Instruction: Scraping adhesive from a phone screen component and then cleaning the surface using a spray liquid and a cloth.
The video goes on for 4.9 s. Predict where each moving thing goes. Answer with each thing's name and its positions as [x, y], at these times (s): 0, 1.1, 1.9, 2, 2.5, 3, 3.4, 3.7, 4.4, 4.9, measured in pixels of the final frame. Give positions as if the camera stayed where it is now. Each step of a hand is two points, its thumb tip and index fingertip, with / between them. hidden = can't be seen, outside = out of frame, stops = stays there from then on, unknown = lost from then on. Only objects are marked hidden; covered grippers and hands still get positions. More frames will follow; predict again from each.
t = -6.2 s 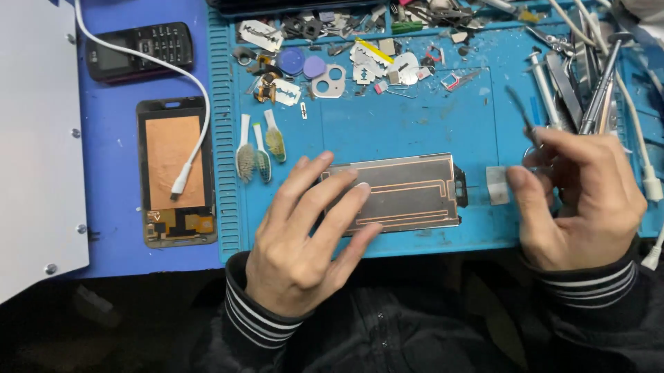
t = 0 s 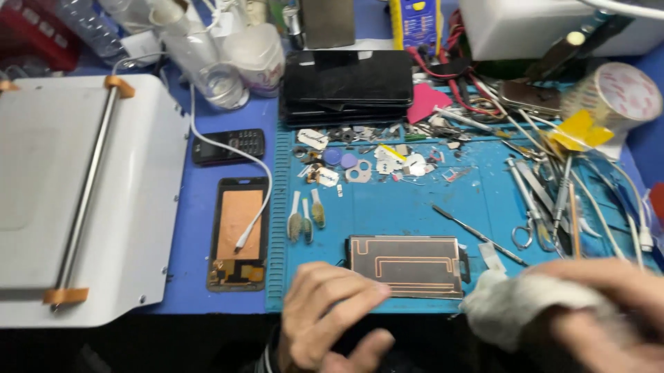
white cleaning cloth: [524, 309] [329, 363] outside outside outside outside outside outside outside [471, 363]
clear spray bottle: [207, 62] [189, 32] outside outside outside [234, 215] [175, 88] [183, 78] [59, 86] [59, 86]
left hand: [393, 337]/[387, 288] outside outside outside outside outside outside outside outside [460, 343]/[447, 336]
right hand: [525, 336]/[499, 294] [150, 5]/outside outside outside outside [195, 143]/[183, 111] [153, 37]/outside [172, 43]/outside outside outside

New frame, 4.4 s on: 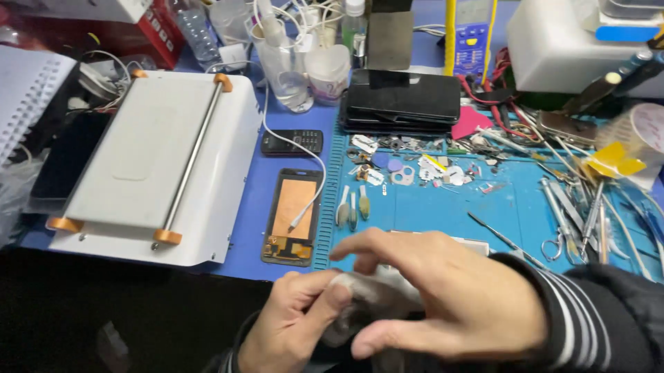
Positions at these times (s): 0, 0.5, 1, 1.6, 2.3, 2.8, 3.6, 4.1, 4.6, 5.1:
phone screen panel with copper traces: [462, 247] [462, 247] [462, 247] [457, 251] [456, 252] [455, 254] [449, 267] [452, 273] [447, 269] [434, 268]
white cleaning cloth: [371, 300] [480, 315] [508, 325] [581, 310] [501, 260] [501, 282] [526, 286] [525, 283] [488, 270] [448, 257]
left hand: [346, 295]/[354, 314] [474, 293]/[464, 289] [490, 360]/[471, 330] [466, 293]/[469, 246] [460, 284]/[457, 248] [460, 284]/[457, 250] [476, 301]/[472, 269] [479, 293]/[484, 287] [474, 291]/[479, 284] [466, 290]/[471, 286]
right hand: [362, 332]/[341, 256] [510, 344]/[504, 342] [536, 322]/[517, 326] [557, 319]/[558, 296] [512, 283]/[501, 259] [520, 295]/[502, 271] [558, 318]/[521, 281] [558, 312]/[518, 279] [531, 297]/[492, 266] [469, 271]/[447, 257]

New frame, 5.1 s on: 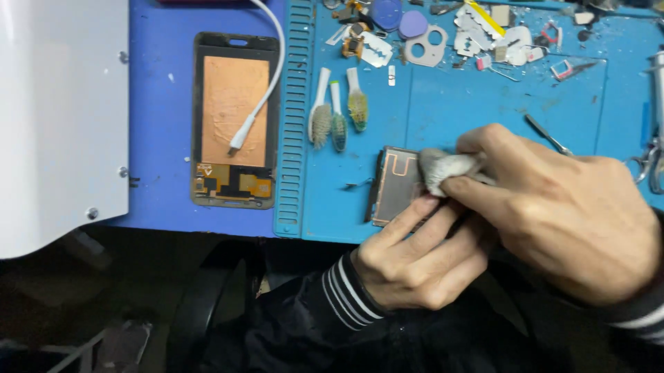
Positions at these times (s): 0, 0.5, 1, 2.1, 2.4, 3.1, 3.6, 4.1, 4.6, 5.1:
phone screen panel with copper traces: [425, 193] [412, 194] [431, 196] [449, 190] [450, 188] [452, 185] [452, 185] [452, 185] [457, 197] [461, 197]
white cleaning cloth: [448, 170] [447, 168] [446, 170] [433, 205] [440, 213] [408, 197] [406, 197] [410, 226] [461, 239] [418, 234]
left hand: [476, 234]/[487, 228] [475, 231]/[486, 225] [482, 233]/[494, 224] [456, 268]/[470, 256] [452, 277]/[466, 267] [385, 273]/[394, 272] [386, 266]/[393, 268] [380, 243]/[364, 246] [406, 241]/[390, 220] [415, 254]/[393, 214]
right hand: [481, 194]/[448, 169] [496, 200]/[446, 170] [500, 197]/[461, 172] [467, 211]/[438, 190] [488, 236]/[440, 203] [435, 213]/[415, 195] [439, 214]/[416, 198] [444, 242]/[427, 229] [488, 266]/[462, 241] [458, 253]/[441, 235]

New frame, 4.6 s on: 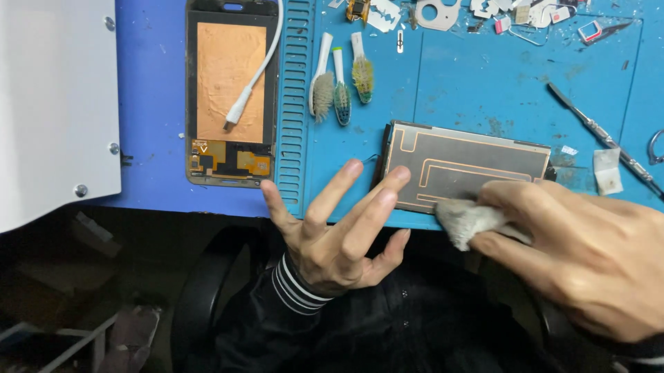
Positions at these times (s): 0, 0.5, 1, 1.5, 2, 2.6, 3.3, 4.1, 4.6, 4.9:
white cleaning cloth: [469, 221] [423, 216] [483, 214] [459, 202] [455, 221] [542, 241] [532, 239] [507, 236] [581, 253] [501, 233]
left hand: [411, 221]/[394, 198] [419, 236]/[397, 193] [427, 232]/[403, 196] [426, 235]/[404, 207] [430, 232]/[415, 193] [440, 216]/[411, 206] [438, 202]/[422, 193] [432, 197]/[423, 196] [438, 198]/[422, 198] [434, 194]/[421, 197]
right hand: [497, 249]/[470, 223] [465, 235]/[448, 216] [503, 238]/[480, 211] [489, 215]/[473, 194] [499, 236]/[478, 212] [539, 279]/[519, 239] [536, 270]/[508, 238] [516, 255]/[513, 237] [584, 280]/[583, 264] [537, 252]/[518, 234]

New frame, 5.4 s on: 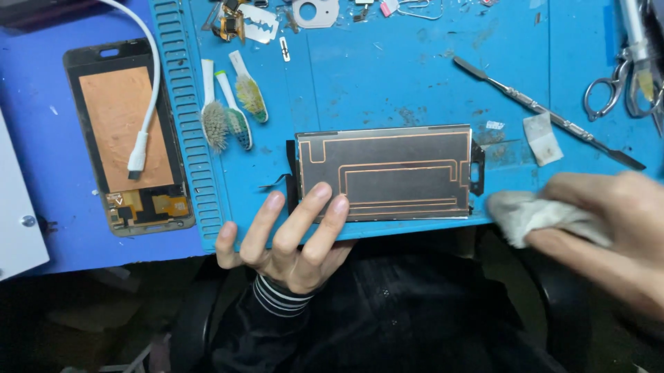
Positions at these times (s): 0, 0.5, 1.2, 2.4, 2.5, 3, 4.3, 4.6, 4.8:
phone screen panel with copper traces: [385, 174] [387, 179] [376, 185] [351, 166] [349, 164] [348, 159] [352, 155] [355, 149] [342, 138]
white cleaning cloth: [534, 217] [495, 202] [559, 203] [472, 148] [454, 118] [464, 137] [549, 145] [561, 155] [518, 163]
left hand: [374, 197]/[341, 202] [438, 225]/[449, 215] [460, 232]/[441, 137] [426, 174]/[425, 165] [423, 175]/[423, 159] [426, 177]/[427, 164] [458, 258]/[436, 128] [422, 188]/[398, 119] [414, 170]/[398, 115]
right hand: [538, 242]/[526, 225] [509, 218]/[495, 193] [537, 227]/[549, 201] [490, 173]/[464, 139] [471, 148]/[452, 117] [482, 164]/[458, 130] [563, 193]/[536, 146] [557, 194]/[538, 157] [548, 201]/[507, 159]

